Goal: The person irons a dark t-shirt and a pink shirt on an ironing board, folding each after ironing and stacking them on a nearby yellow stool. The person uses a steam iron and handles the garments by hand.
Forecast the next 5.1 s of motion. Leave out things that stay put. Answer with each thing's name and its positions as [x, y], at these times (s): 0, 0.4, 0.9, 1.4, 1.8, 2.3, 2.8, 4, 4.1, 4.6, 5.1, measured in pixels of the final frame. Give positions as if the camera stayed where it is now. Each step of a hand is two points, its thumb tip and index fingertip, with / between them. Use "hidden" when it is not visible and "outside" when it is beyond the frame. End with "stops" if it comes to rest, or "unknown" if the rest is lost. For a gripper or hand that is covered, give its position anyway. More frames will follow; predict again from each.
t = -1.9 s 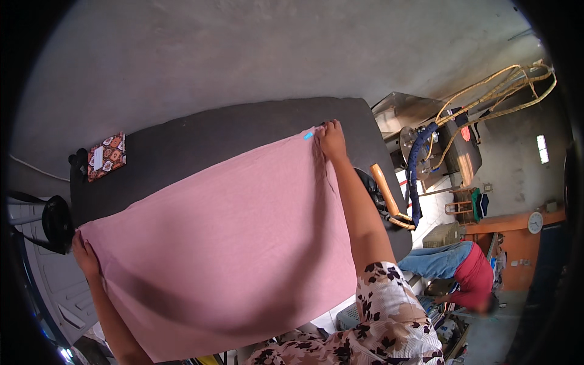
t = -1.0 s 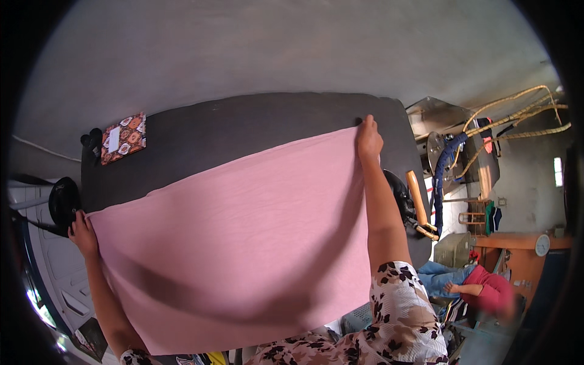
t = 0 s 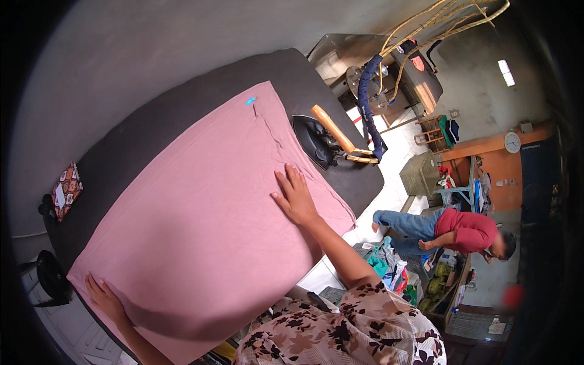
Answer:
pink cloth: [205, 224] [205, 224] [205, 224] [205, 224] [205, 224] [205, 224] [205, 224] [205, 224] [205, 224] [190, 212] [190, 215]
steam iron with wooden handle: [323, 139] [318, 135] [246, 209] [126, 327] [85, 275] [136, 187] [203, 189] [305, 118] [313, 123] [324, 128] [324, 128]
left hand: [97, 281]/[87, 274] [142, 344]/[129, 344] [142, 350]/[143, 352] [138, 351]/[137, 353] [138, 350]/[136, 351] [135, 350]/[136, 352] [135, 353]/[138, 354] [170, 355]/[162, 354] [174, 360]/[166, 357] [173, 364]/[164, 358] outside
right hand: [274, 192]/[280, 169] [317, 124]/[328, 114] [233, 197]/[242, 180] [122, 332]/[110, 315] [74, 276]/[72, 257] [118, 171]/[134, 154] [191, 173]/[208, 160] [299, 101]/[313, 96] [321, 118]/[330, 108] [343, 221]/[338, 215] [344, 213]/[350, 205]

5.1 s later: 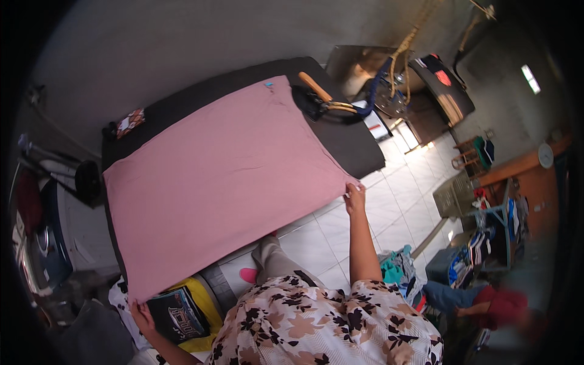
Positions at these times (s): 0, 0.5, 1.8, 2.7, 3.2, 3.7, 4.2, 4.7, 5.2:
pink cloth: [224, 182] [229, 157] [224, 143] [229, 93] [216, 68] [199, 73] [214, 122] [273, 110] [230, 197]
left hand: [132, 302]/[129, 296] [217, 195]/[210, 185] [271, 83]/[268, 86] [280, 58]/[279, 52] [59, 68]/[78, 43] [53, 58]/[64, 44] [156, 46]/[162, 31] [159, 192]/[157, 182] [140, 204]/[139, 200]
right hand: [347, 183]/[356, 180] [268, 180]/[270, 169] [254, 186]/[260, 181] [336, 61]/[339, 53] outside outside [145, 56]/[148, 40] outside [263, 120]/[264, 120]

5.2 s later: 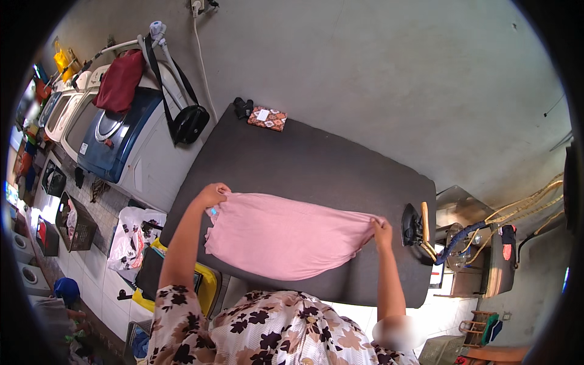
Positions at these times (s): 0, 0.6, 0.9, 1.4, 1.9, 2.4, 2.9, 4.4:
pink cloth: [287, 235] [287, 231] [283, 236] [282, 238] [279, 238] [287, 242] [283, 241] [511, 168]
left hand: [227, 197]/[228, 191] [228, 189]/[228, 184] [215, 194]/[218, 189] [218, 217]/[217, 208] [219, 241]/[221, 228] [205, 218]/[208, 213] [207, 245]/[208, 235] unknown
right hand: [373, 219]/[373, 218] [390, 224]/[391, 217] [406, 237]/[406, 231] [389, 253]/[389, 248] [384, 267]/[384, 264] [404, 265]/[403, 260] [391, 279]/[389, 275] unknown

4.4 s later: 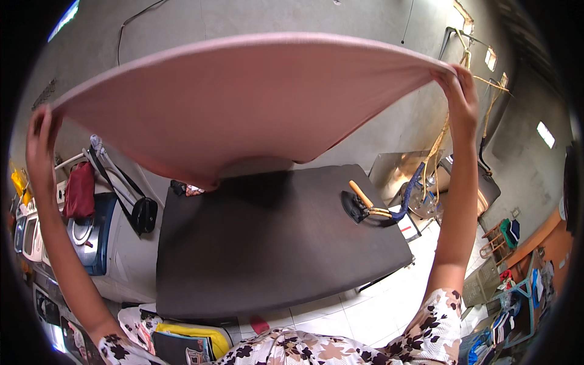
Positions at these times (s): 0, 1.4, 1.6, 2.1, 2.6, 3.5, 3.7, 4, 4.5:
pink cloth: [251, 100] [250, 235] [253, 231] [203, 213] [181, 268] [229, 157] [237, 149] [246, 203] [254, 236]
left hand: [44, 119]/[48, 107] [206, 253]/[213, 253] [219, 259]/[218, 258] [152, 231]/[158, 228] [78, 277]/[81, 258] [131, 153]/[136, 148] [144, 164]/[149, 157] [181, 251]/[179, 242] [218, 296]/[209, 293]
right hand: [451, 75]/[447, 63] [320, 229]/[314, 235] [313, 226]/[313, 227] [309, 124]/[299, 125] [282, 114]/[266, 107] [313, 90]/[311, 91] [321, 107]/[320, 107] [332, 175]/[330, 173] [331, 246]/[332, 243]

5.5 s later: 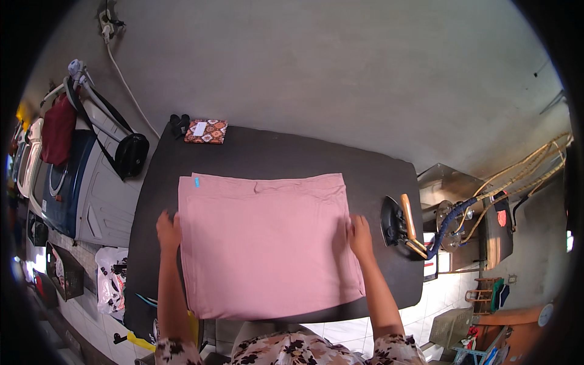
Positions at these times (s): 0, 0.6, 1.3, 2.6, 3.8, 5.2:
steam iron with wooden handle: [398, 220] [398, 220] [402, 222] [333, 213] [388, 260] [388, 260]
left hand: [178, 216]/[167, 211] [193, 196]/[190, 186] [206, 291]/[199, 275] [197, 221]/[191, 205] [205, 316]/[202, 308] [275, 283]/[266, 271]
right hand: [354, 227]/[354, 217] [337, 196]/[343, 186] [403, 211]/[416, 209] [334, 197]/[348, 199] [361, 298]/[360, 285] [275, 282]/[265, 273]

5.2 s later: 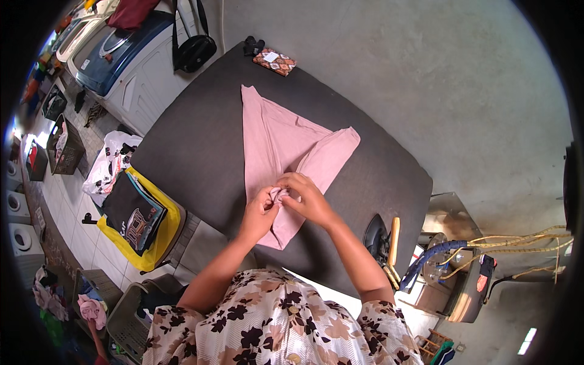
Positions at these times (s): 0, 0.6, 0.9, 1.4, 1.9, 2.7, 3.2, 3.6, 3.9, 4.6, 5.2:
pink cloth: [287, 160] [294, 148] [316, 138] [321, 134] [336, 85] [300, 182] stops
steam iron with wooden handle: [382, 241] [382, 241] [382, 241] [382, 241] [382, 241] [382, 241] [379, 244] [359, 206] [292, 142] [326, 163] [338, 211]
left hand: [281, 205]/[279, 190] [271, 215]/[266, 200] [234, 147]/[237, 133] [281, 13]/[285, 11] [266, 53]/[274, 42] [281, 244]/[290, 231] [258, 201]/[267, 192] [261, 118]/[257, 117] [266, 114]/[263, 113] [262, 115]/[262, 111] [276, 145]/[284, 131]
right hand: [284, 201]/[280, 188] [317, 163]/[315, 152] [393, 131]/[394, 125] [434, 131]/[436, 130] [422, 132]/[424, 128] [317, 235]/[335, 224] [387, 237]/[396, 242] [363, 193]/[373, 198] [293, 130]/[306, 128] [337, 147]/[347, 156] [346, 196]/[354, 205]

